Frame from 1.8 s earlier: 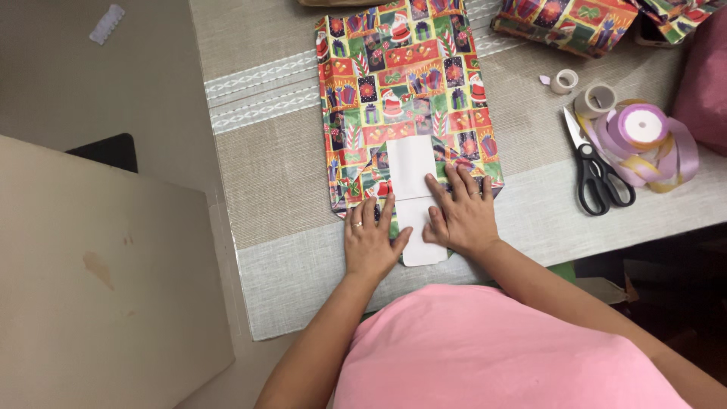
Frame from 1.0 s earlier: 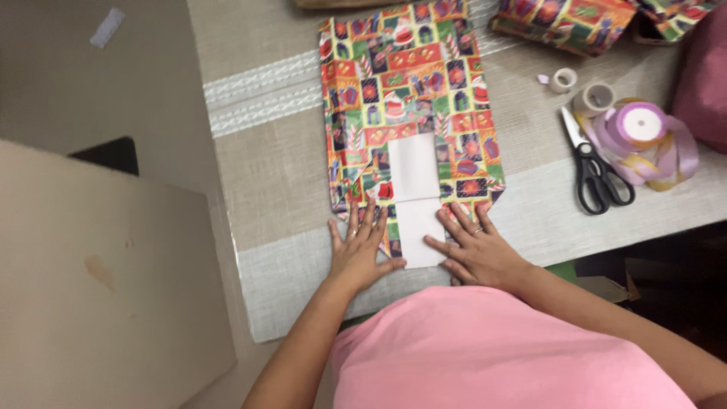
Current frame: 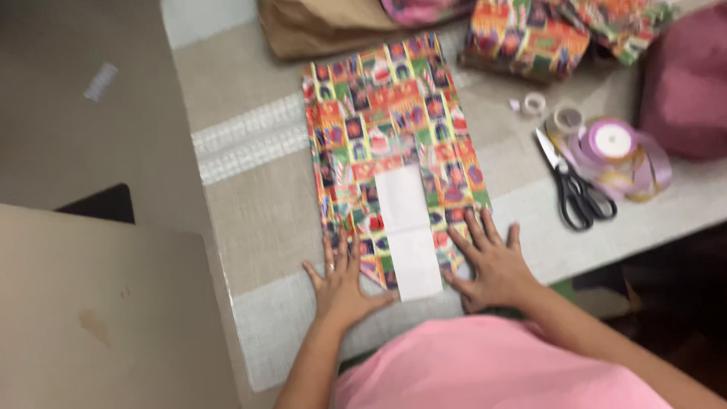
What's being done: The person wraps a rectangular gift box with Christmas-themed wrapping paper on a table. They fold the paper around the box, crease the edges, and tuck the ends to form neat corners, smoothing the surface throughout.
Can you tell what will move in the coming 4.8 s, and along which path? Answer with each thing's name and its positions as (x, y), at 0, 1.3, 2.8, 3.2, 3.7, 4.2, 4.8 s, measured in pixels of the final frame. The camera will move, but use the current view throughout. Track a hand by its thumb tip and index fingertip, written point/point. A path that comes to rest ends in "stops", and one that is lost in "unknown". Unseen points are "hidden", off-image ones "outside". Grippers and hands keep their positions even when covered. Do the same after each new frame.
Christmas-patterned wrapping paper package: (393, 161) (386, 164) (381, 147) stops
left hand: (397, 299)/(352, 236) (368, 243)/(368, 194) (369, 246)/(358, 248) (372, 245)/(356, 241) (396, 251)/(404, 232) (409, 264)/(402, 234) (414, 272)/(403, 235)
right hand: (449, 283)/(448, 225) (436, 211)/(419, 185) (444, 229)/(453, 226) (444, 231)/(452, 222) (445, 232)/(442, 222) (424, 273)/(412, 241) (424, 275)/(408, 244)

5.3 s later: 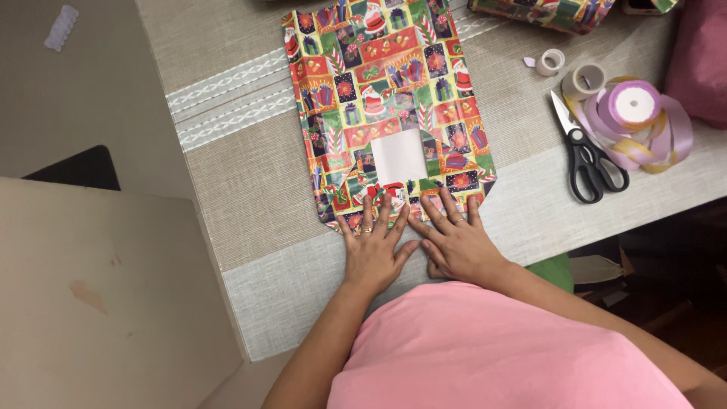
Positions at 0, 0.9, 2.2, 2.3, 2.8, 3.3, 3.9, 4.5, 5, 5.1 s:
left hand: (417, 243)/(406, 206) (377, 197)/(357, 163) (373, 182)/(366, 173) (371, 179)/(365, 172) (380, 188)/(373, 176) (409, 207)/(405, 181) (410, 209)/(401, 182) (394, 210)/(383, 180) (392, 212)/(384, 184) (387, 216)/(381, 185)
right hand: (426, 246)/(410, 216) (430, 169)/(441, 147) (436, 169)/(445, 162) (437, 167)/(445, 162) (434, 169)/(441, 164) (435, 165)/(445, 156) (415, 210)/(406, 172) (416, 209)/(416, 161) (421, 210)/(421, 165) (429, 213)/(424, 167)

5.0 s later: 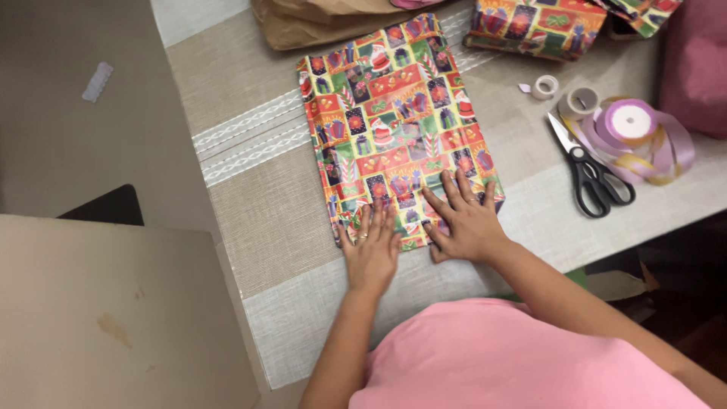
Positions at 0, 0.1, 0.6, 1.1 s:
left hand: (399, 235)/(390, 207) (395, 239)/(387, 209) (384, 253)/(382, 210) (361, 267)/(382, 213)
right hand: (428, 232)/(424, 188) (436, 234)/(428, 190) (405, 268)/(389, 231) (434, 269)/(413, 238)

